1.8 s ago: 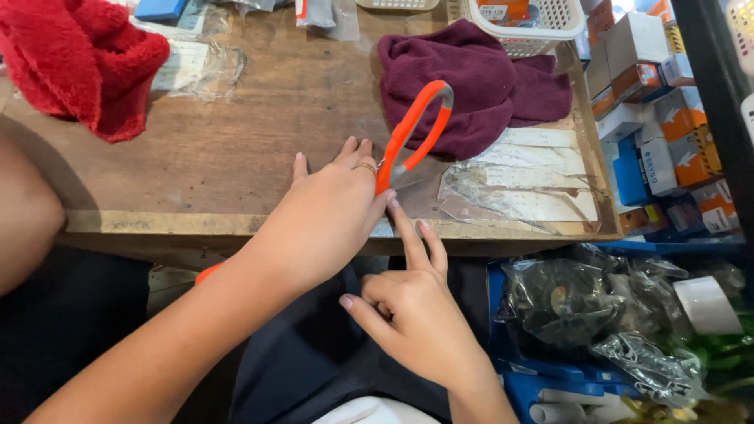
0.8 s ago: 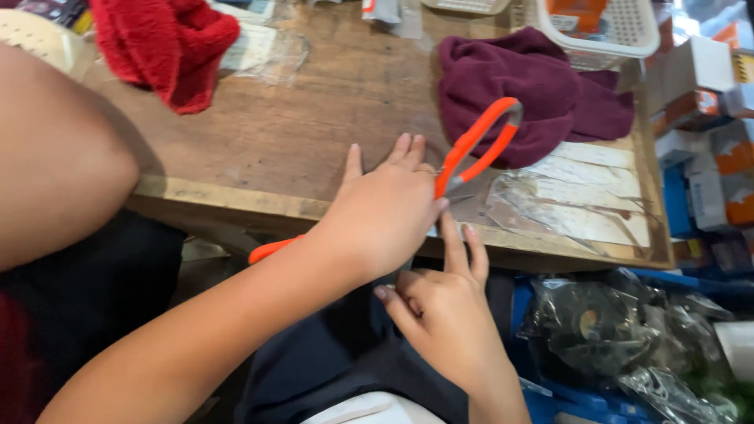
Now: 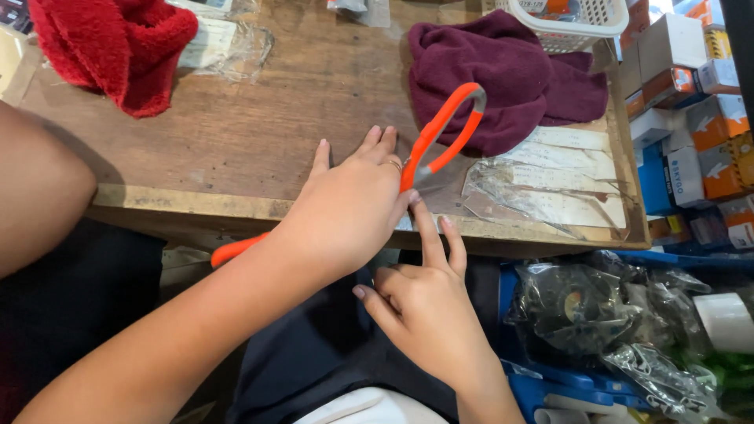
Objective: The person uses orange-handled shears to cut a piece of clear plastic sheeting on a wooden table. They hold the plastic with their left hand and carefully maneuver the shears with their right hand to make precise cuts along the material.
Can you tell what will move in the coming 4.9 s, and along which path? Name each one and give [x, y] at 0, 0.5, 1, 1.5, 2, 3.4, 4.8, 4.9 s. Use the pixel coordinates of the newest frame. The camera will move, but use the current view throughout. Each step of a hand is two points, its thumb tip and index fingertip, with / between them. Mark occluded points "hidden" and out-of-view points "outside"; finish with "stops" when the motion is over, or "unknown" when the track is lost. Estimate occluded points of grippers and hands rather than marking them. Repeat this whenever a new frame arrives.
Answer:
left hand: [406, 198]/[390, 176] [396, 189]/[386, 158] [401, 185]/[386, 159] [405, 194]/[392, 165] [403, 203]/[385, 177] [400, 190]/[386, 170] [389, 202]/[390, 159] [402, 194]/[386, 163]
right hand: [364, 291]/[382, 304] [364, 291]/[385, 315] [363, 290]/[384, 309] [365, 288]/[382, 289] [365, 288]/[383, 283] [420, 275]/[426, 253] [409, 282]/[422, 270] [410, 277]/[419, 266]

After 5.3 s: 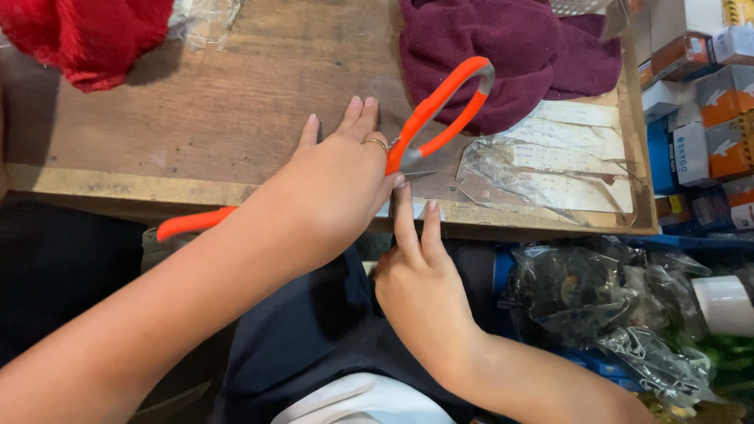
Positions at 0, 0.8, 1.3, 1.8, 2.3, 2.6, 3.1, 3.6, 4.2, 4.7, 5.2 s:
orange-handled shears: [396, 157] [393, 138] [392, 151] [392, 152] [395, 156] [362, 132] [374, 173] [382, 169] [383, 165] [372, 171] [379, 160]
left hand: [394, 181]/[371, 156] [382, 164]/[369, 133] [386, 178]/[369, 144] [387, 180]/[370, 142] [378, 185]/[370, 143] [360, 156]/[348, 153] [330, 188]/[347, 159] [334, 174]/[349, 139] [357, 187]/[341, 169] [344, 197]/[337, 190] [354, 185]/[332, 180]
right hand: [394, 263]/[407, 252] [400, 265]/[407, 252] [400, 262]/[409, 255] [406, 266]/[418, 245] [404, 269]/[418, 250] [403, 264]/[415, 241] [402, 264]/[415, 244] [401, 266]/[415, 243] [402, 266]/[413, 241] [400, 268]/[411, 231] [400, 268]/[412, 245]

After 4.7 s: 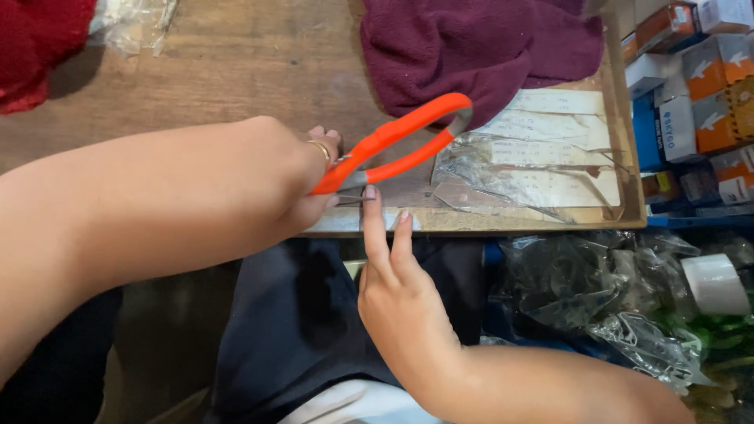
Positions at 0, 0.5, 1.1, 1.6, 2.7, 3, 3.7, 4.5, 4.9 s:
orange-handled shears: [335, 178] [341, 165] [340, 172] [338, 170] [355, 161] [345, 164] [346, 169] [335, 165] [328, 180]
left hand: [303, 210]/[297, 201] [314, 195]/[290, 190] [316, 202]/[281, 207] [311, 197]/[283, 200] [321, 196]/[302, 189] [310, 193]/[291, 185] [304, 201]/[285, 200] [310, 194]/[282, 189] [307, 203]/[285, 209]
right hand: [378, 276]/[388, 235] [378, 276]/[390, 250] [377, 277]/[392, 259] [376, 278]/[391, 254] [376, 279]/[390, 251] [376, 275]/[388, 253] [373, 277]/[384, 247] [376, 279]/[390, 259] [371, 281]/[388, 258]

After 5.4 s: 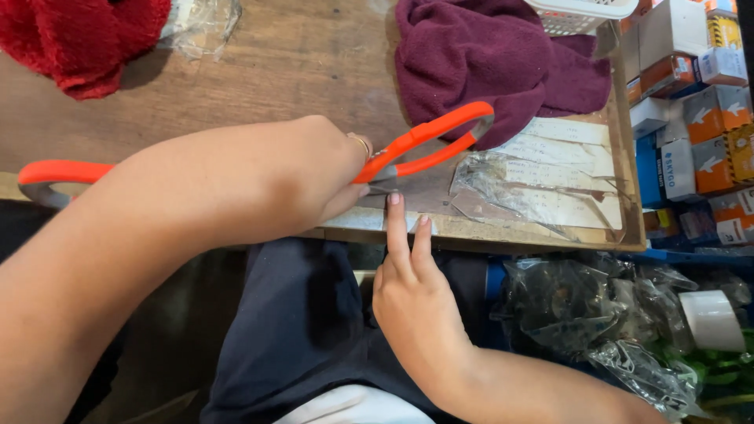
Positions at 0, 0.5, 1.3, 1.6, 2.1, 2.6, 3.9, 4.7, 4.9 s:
left hand: [353, 194]/[326, 192] [352, 201]/[332, 183] [352, 200]/[334, 178] [349, 181]/[331, 179] [349, 183]/[342, 178] [348, 178]/[340, 167] [315, 178]/[305, 179] [308, 175]/[302, 178] [339, 203]/[322, 198]
right hand: [393, 278]/[407, 255] [397, 279]/[405, 258] [393, 276]/[405, 255] [393, 275]/[407, 258] [393, 278]/[404, 257] [395, 273]/[408, 245] [406, 291]/[411, 239] stops

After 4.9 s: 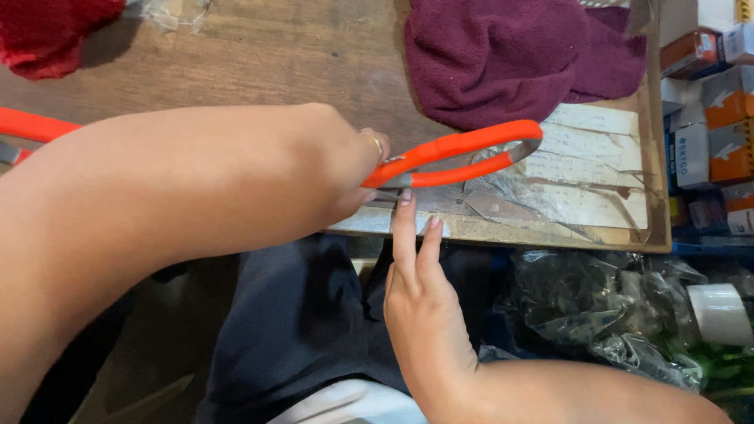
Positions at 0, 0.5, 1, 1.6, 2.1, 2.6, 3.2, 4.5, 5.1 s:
orange-handled shears: [383, 174] [388, 165] [385, 172] [396, 172] [390, 180] [391, 174] [379, 147] [405, 166] [387, 156]
left hand: [343, 197]/[323, 191] [326, 177]/[315, 177] [331, 181]/[320, 178] [351, 191]/[374, 128] [362, 197]/[373, 145] [366, 202]/[371, 149] [343, 167]/[344, 148] [347, 229]/[374, 158] [365, 175]/[359, 158]
right hand: [407, 283]/[416, 230] [407, 283]/[424, 242] [406, 283]/[416, 235] [362, 289]/[380, 265] [342, 296]/[366, 298] [349, 316]/[377, 339] [350, 319]/[384, 343] [365, 322]/[402, 342] [467, 254]/[525, 229]

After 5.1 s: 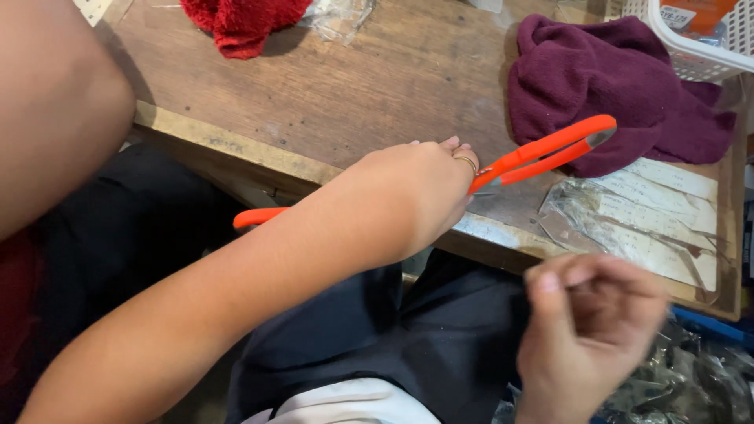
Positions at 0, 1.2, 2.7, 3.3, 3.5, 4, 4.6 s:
orange-handled shears: [482, 180] [478, 177] [506, 186] [486, 184] [486, 172] [507, 175] [502, 175]
left hand: [461, 193]/[454, 178] [462, 193]/[463, 160] [482, 204]/[469, 171] [456, 207]/[451, 168] [450, 207]/[450, 171] [477, 252]/[466, 174] [491, 202]/[459, 163]
right hand: [543, 278]/[607, 264] [586, 240]/[633, 189] [493, 274]/[553, 268] [487, 276]/[540, 269] [488, 274]/[542, 266] [486, 274]/[537, 264] [482, 278]/[532, 246]

